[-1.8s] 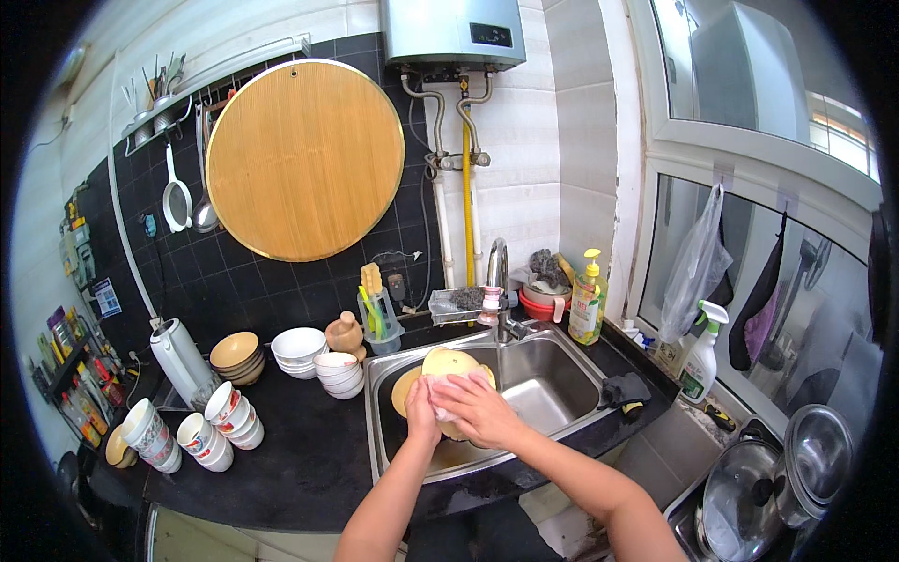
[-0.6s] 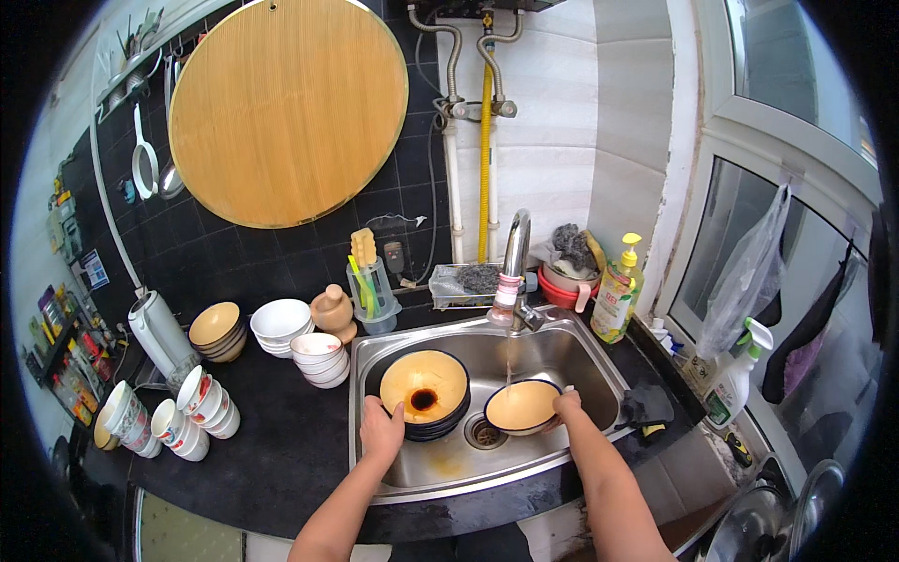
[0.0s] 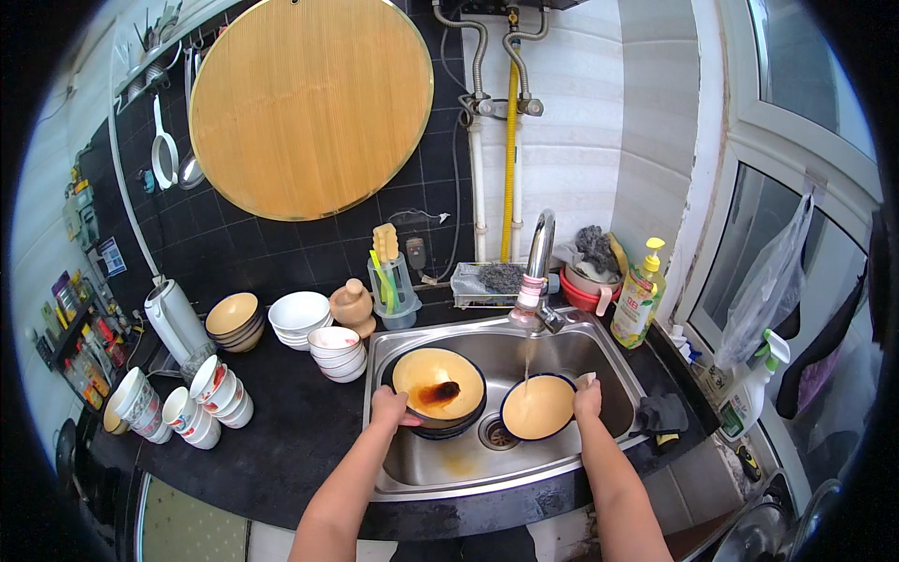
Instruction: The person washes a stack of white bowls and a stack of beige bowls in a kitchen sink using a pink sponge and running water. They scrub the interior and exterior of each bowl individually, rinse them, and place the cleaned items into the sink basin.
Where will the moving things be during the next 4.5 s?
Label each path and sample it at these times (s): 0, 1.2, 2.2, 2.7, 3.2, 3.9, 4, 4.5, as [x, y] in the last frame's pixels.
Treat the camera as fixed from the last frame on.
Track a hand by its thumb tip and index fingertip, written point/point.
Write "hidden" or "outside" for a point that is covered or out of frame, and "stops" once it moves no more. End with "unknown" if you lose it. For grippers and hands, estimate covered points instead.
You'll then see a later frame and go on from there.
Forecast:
pink sponge: [587, 379] [467, 387] [463, 372] [474, 375] [450, 373] [477, 368] [452, 380] [461, 406]
beige bowl with dark rim: [538, 406] [507, 442] stops
beige bowl with dark rim: [437, 384] [427, 399] [460, 432] [434, 413] [451, 407] [448, 414] [464, 418] [436, 415]
left hand: [407, 394]/[403, 398] [427, 427]/[422, 401] [442, 445]/[449, 418] [429, 435]/[424, 404] [429, 413]/[432, 401] [417, 409]/[426, 405] [424, 409]/[436, 408] [407, 387]/[436, 400]
right hand: [583, 384]/[589, 383] [462, 407]/[458, 392] [466, 390]/[459, 382] [481, 385]/[471, 371] [445, 404]/[443, 374] [479, 397]/[470, 381] [457, 409]/[447, 389] [451, 428]/[462, 405]

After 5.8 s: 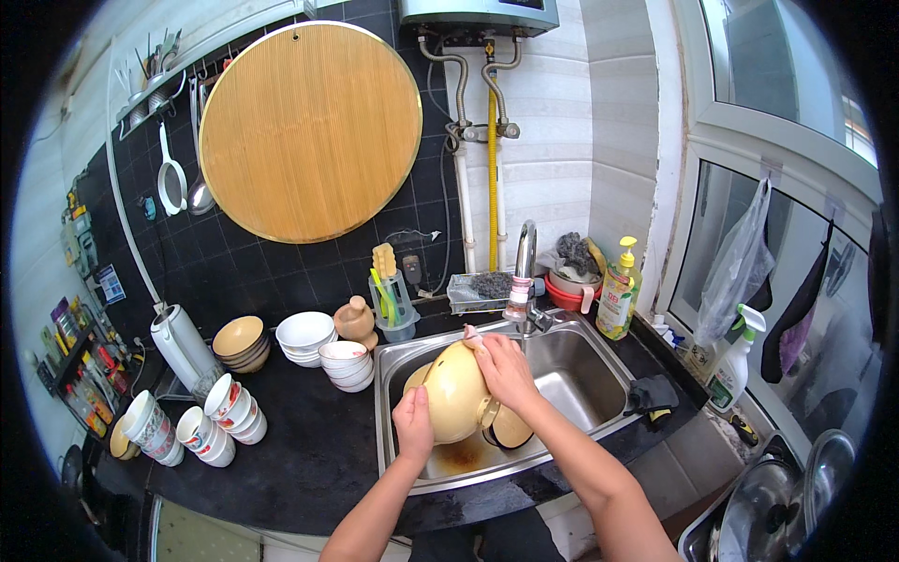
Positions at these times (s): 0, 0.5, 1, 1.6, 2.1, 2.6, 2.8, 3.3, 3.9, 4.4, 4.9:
pink sponge: [473, 337] [488, 347] [483, 419] [542, 407] hidden hidden hidden [572, 372] [471, 455] [541, 407] [516, 411]
beige bowl with dark rim: [510, 424] [510, 424] [510, 424] [517, 410] [554, 410] hidden hidden hidden hidden hidden hidden
beige bowl with dark rim: [458, 393] [447, 384] [458, 369] [481, 375] [517, 394] [533, 391] stops
beige bowl with dark rim: [416, 384] [416, 384] [416, 384] [416, 384] [416, 384] [416, 384] [416, 384] [416, 384] [439, 396] stops
left hand: [422, 388]/[430, 405] [392, 381]/[413, 376] [459, 400]/[455, 407] [494, 423]/[487, 422] [525, 449]/[520, 445] [534, 430]/[534, 428] [534, 432]/[533, 431] [498, 399]/[493, 398] [425, 414]/[408, 407] [426, 418]/[407, 416] [422, 418]/[420, 422]
right hand: [473, 359]/[470, 347] [493, 358]/[489, 350] [487, 400]/[479, 397] [531, 406]/[551, 401] [562, 414]/[572, 405] [575, 381]/[586, 384] [576, 371]/[588, 375] [565, 372]/[579, 372] [486, 464]/[474, 458] [550, 419]/[545, 416] [532, 414]/[522, 408]

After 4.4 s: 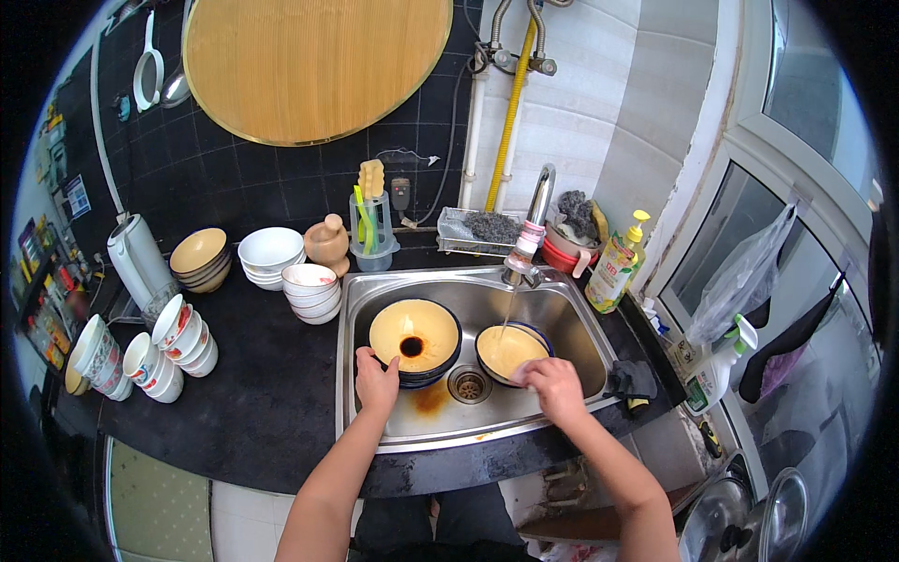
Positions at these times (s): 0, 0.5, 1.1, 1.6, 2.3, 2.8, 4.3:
pink sponge: [524, 372] [495, 370] [492, 366] [466, 331] [428, 367] [419, 317] [431, 358]
beige bowl with dark rim: [413, 336] [415, 339] [453, 332] [449, 330] [445, 332] [472, 342] [461, 343]
left hand: [395, 361]/[375, 356] [389, 360]/[387, 364] [410, 359]/[403, 335] [419, 367]/[407, 343] [413, 370]/[410, 343] [429, 381]/[434, 356] [412, 357]/[419, 350]
right hand: [532, 387]/[526, 382] [511, 376]/[502, 368] [507, 372]/[498, 361] [457, 350]/[447, 336] [442, 379]/[433, 370] [431, 332]/[416, 313] [438, 382]/[439, 358]

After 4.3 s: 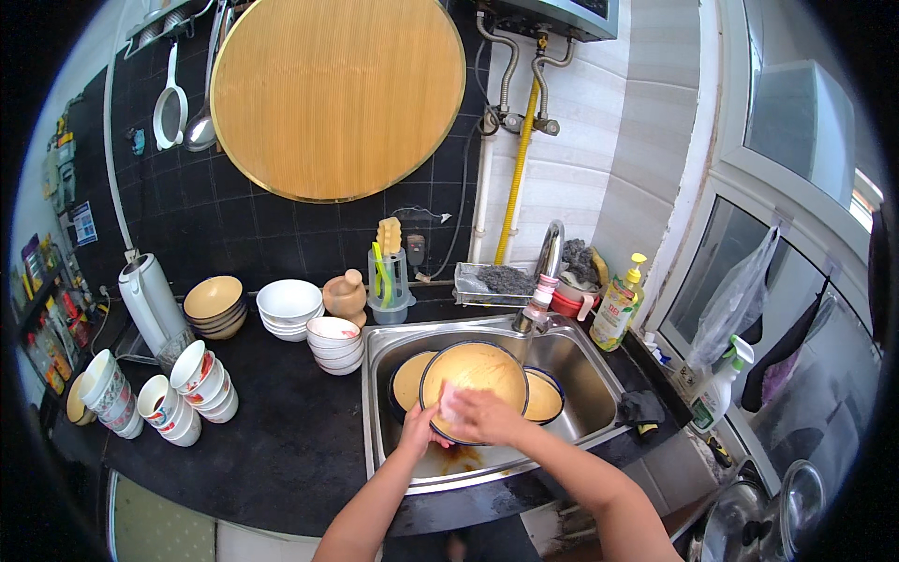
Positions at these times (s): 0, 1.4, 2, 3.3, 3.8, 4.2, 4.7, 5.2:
pink sponge: [452, 403] [480, 367] [464, 353] hidden [563, 390] [569, 388] [582, 373] [541, 376]
beige bowl with dark rim: [475, 389] [445, 382] [459, 393] [532, 393] [537, 381] [542, 387] stops
beige bowl with dark rim: [409, 382] [409, 382] [409, 382] [409, 382] [422, 386] [412, 386] [417, 389] [430, 372]
left hand: [433, 404]/[438, 397] [395, 393]/[407, 384] [416, 389]/[427, 383] [506, 441]/[514, 433] [420, 407]/[405, 396] [402, 413]/[388, 416] [399, 402]/[397, 406] [413, 380]/[406, 373]
right hand: [460, 426]/[460, 404] [492, 395]/[482, 372] [475, 382]/[467, 359] [556, 386]/[539, 396] [549, 392]/[561, 393] [555, 393]/[571, 391] [577, 383]/[587, 376] [553, 383]/[553, 369]

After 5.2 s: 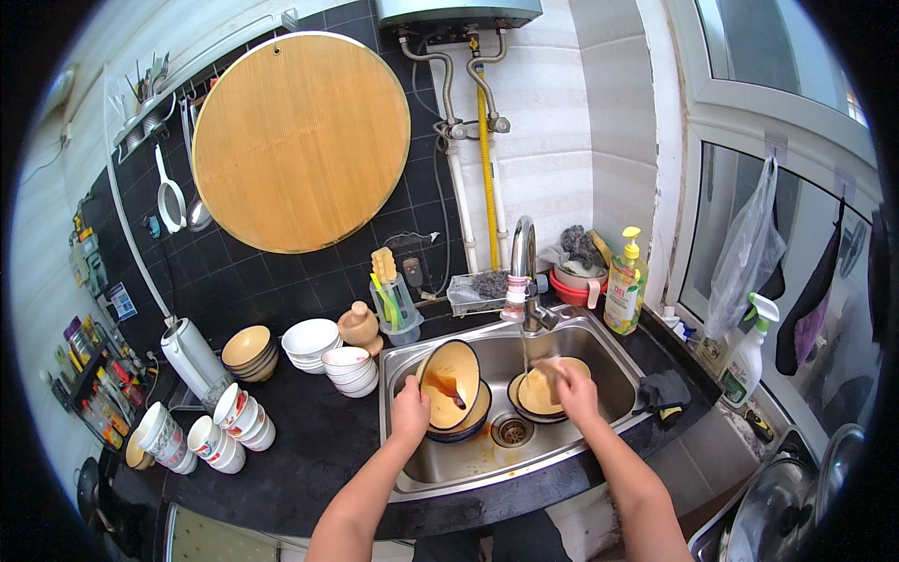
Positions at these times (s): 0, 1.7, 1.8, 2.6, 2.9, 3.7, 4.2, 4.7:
pink sponge: [549, 372] [453, 370] [442, 378] [451, 383] [450, 426] [430, 402] [481, 350] [478, 398]
beige bowl with dark rim: [449, 384] [484, 418] [484, 418] [459, 403] [439, 394] [449, 371] [458, 393] [432, 378]
left hand: [423, 393]/[416, 388] [443, 438]/[449, 421] [441, 439]/[447, 421] [423, 420]/[426, 410] [410, 419]/[409, 408] [423, 416]/[436, 406] [436, 426]/[454, 424] [424, 420]/[430, 411]
right hand: [562, 379]/[561, 364] [453, 410]/[445, 405] [449, 414]/[442, 410] [450, 417]/[449, 388] [453, 447]/[457, 422] [452, 418]/[435, 395] [483, 359]/[475, 355] [482, 390]/[475, 385]

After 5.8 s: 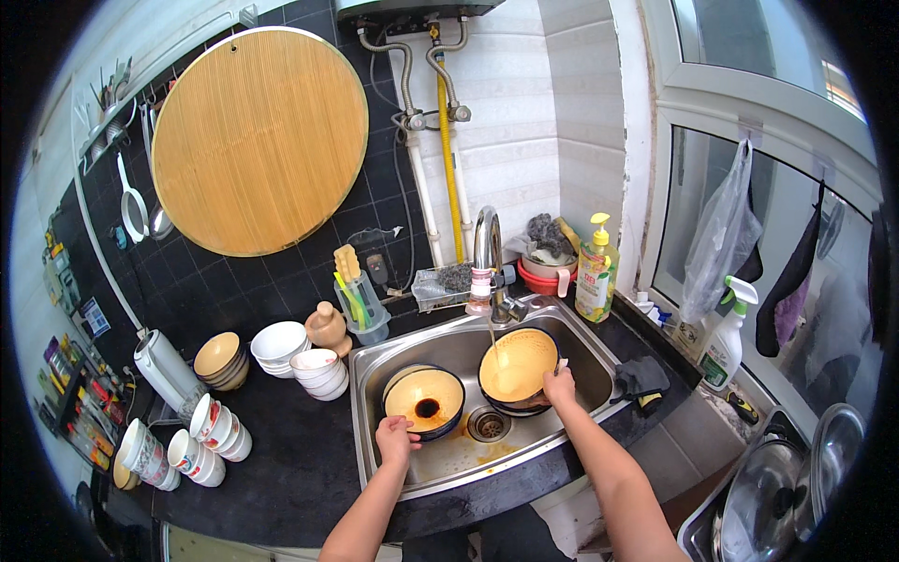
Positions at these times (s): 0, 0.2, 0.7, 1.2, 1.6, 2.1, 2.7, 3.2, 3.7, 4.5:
pink sponge: [560, 367] [560, 366] [574, 355] [564, 352] [515, 374] [432, 412] [459, 391] [459, 375] [432, 358] [441, 409]
beige bowl with dark rim: [424, 399] [423, 400] [425, 400] [416, 393] [427, 381] [424, 376] [432, 386] [433, 389] [457, 391] [432, 375]
left hand: [404, 417]/[404, 416] [403, 423]/[396, 427] [409, 426]/[399, 434] [406, 421]/[406, 420] [409, 412]/[406, 415] [411, 411]/[403, 405] [428, 419]/[426, 401] [430, 421]/[429, 404] [442, 425]/[446, 405] [432, 421]/[426, 395]
right hand: [547, 369]/[558, 370] [545, 375]/[566, 366] [569, 363]/[589, 350] [559, 361]/[574, 347] [523, 383]/[525, 368] [442, 424]/[433, 412] [464, 400]/[460, 393] [464, 386]/[452, 377] [439, 386]/[433, 378] [452, 414]/[438, 407]

